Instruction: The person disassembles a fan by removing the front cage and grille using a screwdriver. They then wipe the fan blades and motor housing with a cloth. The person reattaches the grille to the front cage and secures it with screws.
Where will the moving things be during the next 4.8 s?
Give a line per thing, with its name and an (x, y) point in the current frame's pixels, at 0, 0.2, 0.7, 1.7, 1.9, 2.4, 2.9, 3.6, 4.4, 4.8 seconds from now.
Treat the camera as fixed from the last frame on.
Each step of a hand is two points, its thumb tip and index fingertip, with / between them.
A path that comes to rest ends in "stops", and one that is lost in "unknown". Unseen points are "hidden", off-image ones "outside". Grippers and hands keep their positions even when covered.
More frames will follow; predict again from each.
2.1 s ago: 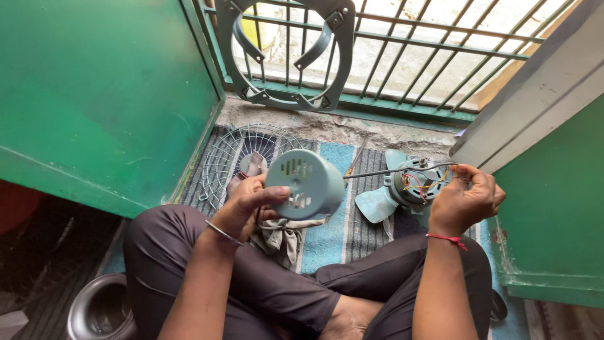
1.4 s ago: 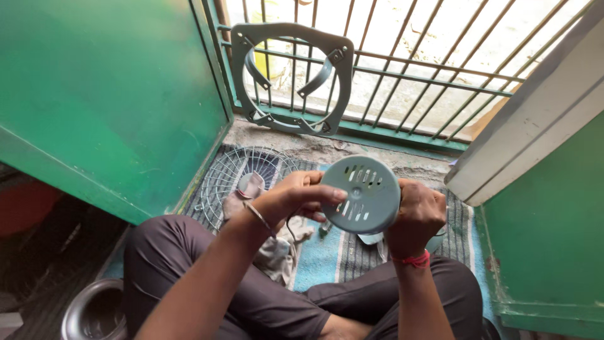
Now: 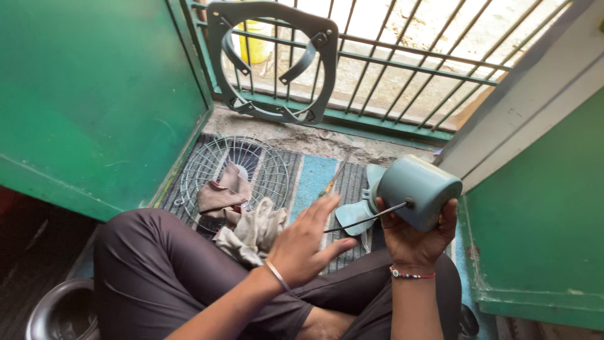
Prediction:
blue-grey vented motor cover: (419, 192) (439, 200) (413, 198) (392, 200) (381, 200) (396, 202) (390, 197) (362, 217) (362, 271) (333, 202)
black power cord: (363, 221) (348, 227) (307, 191) (339, 218) (345, 216) (347, 218) (331, 234) (370, 175) (335, 110) (318, 141)
off-white rag: (251, 233) (251, 233) (210, 224) (192, 206) stops
left hand: (347, 245)/(332, 202) (286, 237)/(283, 245) (238, 180)/(240, 174) (326, 223)/(325, 229) (334, 219)/(331, 205) (331, 221)/(324, 225) (322, 243)/(322, 258) (339, 182)/(349, 198) (290, 129)/(283, 136) (299, 208)/(301, 180)
right hand: (457, 203)/(429, 174) (476, 210)/(447, 181) (440, 204)/(417, 186) (410, 206)/(397, 185) (400, 207)/(391, 183) (406, 212)/(415, 175) (405, 202)/(396, 184) (395, 222)/(362, 185) (398, 267)/(339, 227) (383, 189)/(348, 190)

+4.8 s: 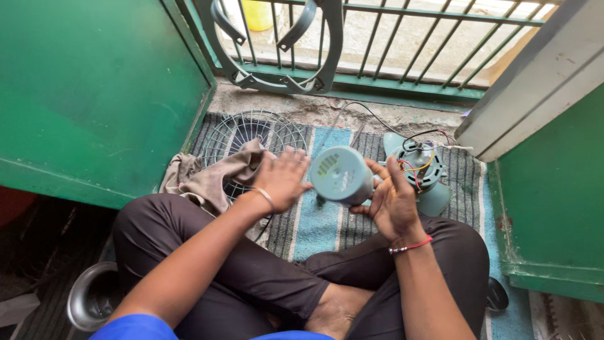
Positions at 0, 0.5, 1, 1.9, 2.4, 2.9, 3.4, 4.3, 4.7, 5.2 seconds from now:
blue-grey vented motor cover: (343, 177) (335, 178) (333, 184) (317, 206) (315, 220) (298, 212) hidden hidden (310, 210) (311, 212)
pinkish-brown cloth: (236, 165) (272, 149) (307, 222) (268, 224) stops
off-white rag: (186, 178) (186, 178) (186, 178) (178, 182) (213, 202) (264, 231) (260, 185) (292, 191) (294, 173) (302, 179)
left hand: (310, 184)/(310, 155) (281, 160)/(273, 172) (312, 143)/(286, 129) (233, 222)/(220, 200) (224, 155)/(235, 156) (271, 231)/(265, 217) (324, 217)/(314, 191) (309, 213)/(313, 195) (318, 169)/(312, 144) (309, 228)/(319, 202)
right hand: (396, 159)/(358, 162) (368, 166)/(336, 164) (358, 167)/(336, 165) (330, 186)/(316, 186) (328, 206)/(321, 186) (299, 240)/(304, 194) (301, 233)/(312, 195) (307, 228)/(319, 190) (300, 238)/(320, 190) (306, 226)/(320, 202)

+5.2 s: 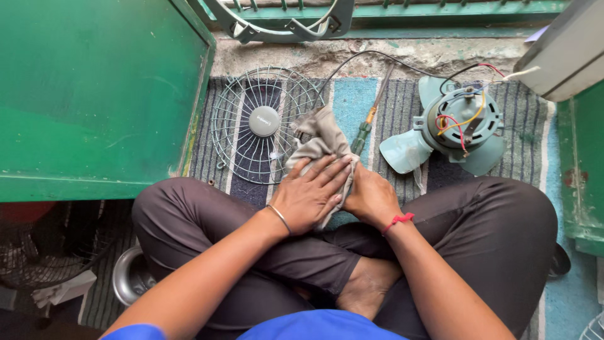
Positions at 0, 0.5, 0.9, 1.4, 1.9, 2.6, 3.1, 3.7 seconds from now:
blue-grey vented motor cover: (338, 179) (340, 180) (333, 176) (325, 171) (347, 143) (365, 152) (381, 161) (379, 154)
off-white rag: (321, 154) (309, 143) (309, 155) (302, 128) (305, 139) (349, 141) (338, 178) (353, 189)
left hand: (337, 198)/(346, 168) (356, 136)/(355, 101) (335, 199)/(344, 168) (286, 102)/(286, 89) (323, 171)/(322, 146) (393, 177)/(384, 134) (337, 113)/(354, 105) (340, 128)/(362, 107)
right hand: (334, 195)/(348, 166) (331, 205)/(349, 156) (337, 198)/(346, 161) (326, 201)/(340, 153) (346, 159)/(343, 130) (400, 138)/(366, 124) (418, 147)/(376, 125) (418, 137)/(372, 127)

